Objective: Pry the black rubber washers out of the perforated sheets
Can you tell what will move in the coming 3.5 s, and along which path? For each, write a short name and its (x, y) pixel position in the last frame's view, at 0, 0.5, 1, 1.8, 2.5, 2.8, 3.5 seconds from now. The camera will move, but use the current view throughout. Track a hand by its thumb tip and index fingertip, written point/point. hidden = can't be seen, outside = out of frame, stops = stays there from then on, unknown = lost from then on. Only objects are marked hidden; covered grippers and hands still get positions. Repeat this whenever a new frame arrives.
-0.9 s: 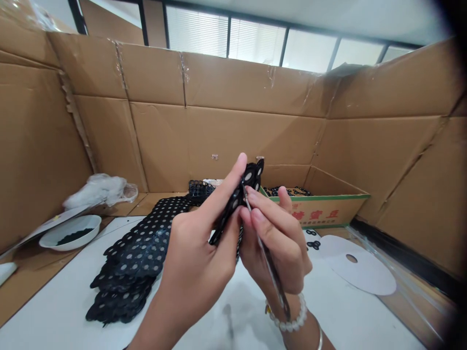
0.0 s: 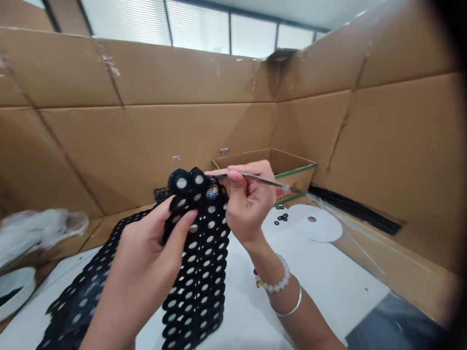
black perforated rubber sheet: (198, 253) (190, 257) (180, 262) (182, 277) (194, 275) (174, 275) (152, 278)
metal tweezers: (252, 178) (296, 194) (282, 211) (262, 181) (296, 187) (313, 174) (313, 173)
black rubber washer: hidden hidden (199, 177) (219, 185) (244, 194) (216, 183) (191, 176)
right hand: (240, 169)/(234, 172) (287, 191)/(288, 190) (273, 210)/(273, 210) (251, 167)/(244, 186) (272, 174)/(261, 189) (270, 164)/(258, 180) (282, 146)/(269, 138)

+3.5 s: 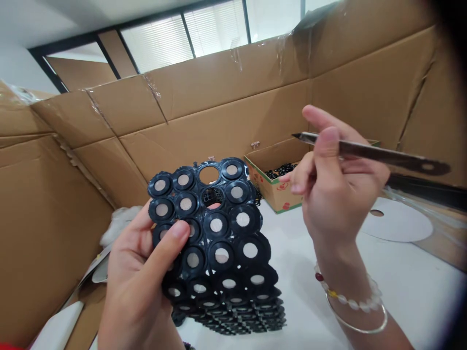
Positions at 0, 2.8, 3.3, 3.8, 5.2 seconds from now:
black perforated rubber sheet: (215, 248) (211, 245) (214, 251) (207, 247) (225, 204)
metal tweezers: (365, 152) (277, 198) (281, 236) (249, 233) (258, 180)
black rubber washer: (232, 169) hidden (212, 172) (206, 172) hidden
right hand: (322, 128)/(306, 121) (224, 186)/(230, 202) (232, 232)/(243, 211) (218, 217)/(218, 211) (245, 170)/(236, 176)

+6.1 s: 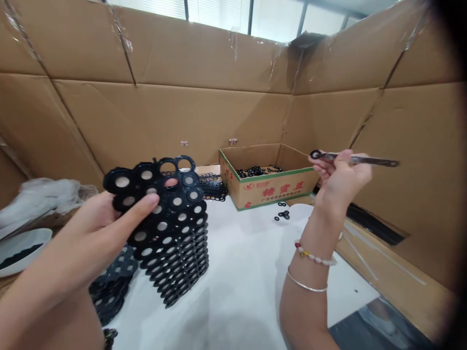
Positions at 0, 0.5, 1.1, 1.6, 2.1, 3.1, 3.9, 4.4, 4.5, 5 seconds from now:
black perforated rubber sheet: (180, 215) (175, 227) (180, 245) (174, 255) (191, 228) (201, 216) (211, 239) (212, 229) (214, 228) (217, 232)
metal tweezers: (354, 159) (352, 157) (349, 152) (226, 200) (241, 187) (251, 179) (286, 196) (290, 202) (291, 200) (287, 192)

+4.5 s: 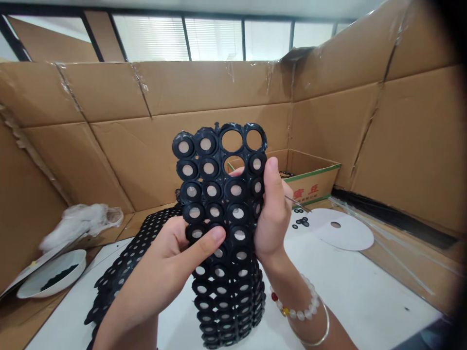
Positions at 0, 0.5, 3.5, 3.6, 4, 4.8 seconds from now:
black perforated rubber sheet: (225, 233) (228, 237) (180, 209) (178, 210) (178, 215) (168, 213)
metal tweezers: (294, 201) (290, 194) hidden hidden hidden (250, 202)
left hand: (232, 242)/(221, 247) (235, 223)/(238, 231) (172, 199)/(181, 192) (171, 201)/(178, 192) (167, 205)/(175, 197) (156, 209)/(165, 204)
right hand: (272, 160)/(240, 191) (259, 158)/(247, 188) unknown

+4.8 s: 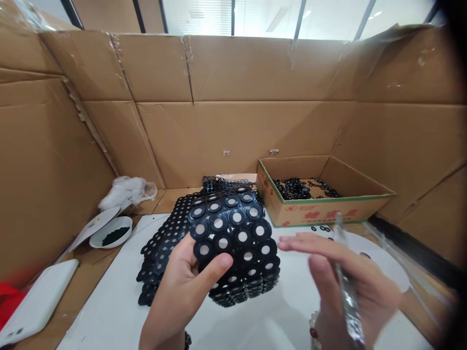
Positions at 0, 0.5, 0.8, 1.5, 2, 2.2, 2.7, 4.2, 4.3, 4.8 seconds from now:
black perforated rubber sheet: (235, 245) (230, 243) (246, 252) (246, 250) (247, 250) (248, 250) (254, 249) (253, 238) (256, 238) (254, 232)
metal tweezers: (347, 287) (292, 252) (299, 253) (299, 251) (304, 256) (306, 259) (310, 275) (318, 243) (326, 242) (323, 236)
left hand: (229, 244)/(225, 227) (229, 243)/(223, 225) (244, 255)/(234, 218) (240, 243)/(223, 207) (239, 248)/(221, 208) (238, 247)/(220, 207) (242, 243)/(231, 206) (237, 236)/(212, 208) (238, 239)/(213, 209) (245, 246)/(227, 220)
right hand: (311, 265)/(297, 257) (264, 238)/(255, 213) (268, 233)/(259, 211) (268, 229)/(259, 204) (270, 229)/(261, 205) (271, 230)/(264, 206) (273, 242)/(263, 220) (284, 220)/(260, 223) (289, 219)/(263, 220) (288, 211)/(267, 204)

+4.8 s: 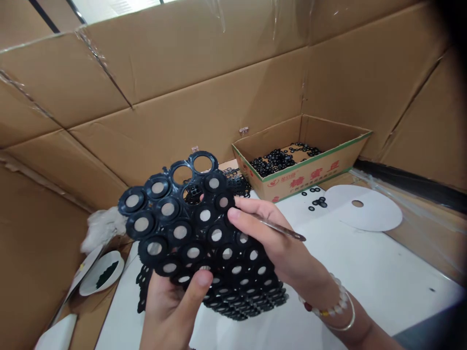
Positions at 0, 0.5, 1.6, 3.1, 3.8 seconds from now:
black perforated rubber sheet: (206, 243) (223, 246) (207, 247) (197, 251) (196, 235)
metal tweezers: (274, 226) (270, 197) (267, 239) (267, 248) (269, 251)
left hand: (201, 263)/(189, 232) (224, 243)/(213, 221) (206, 255)/(171, 213) (206, 278)/(179, 229) (194, 281)/(156, 229)
right hand: (227, 211)/(206, 208) (237, 179)/(231, 178) (231, 209)/(226, 180) (230, 217)/(223, 185) (231, 217)/(221, 188)

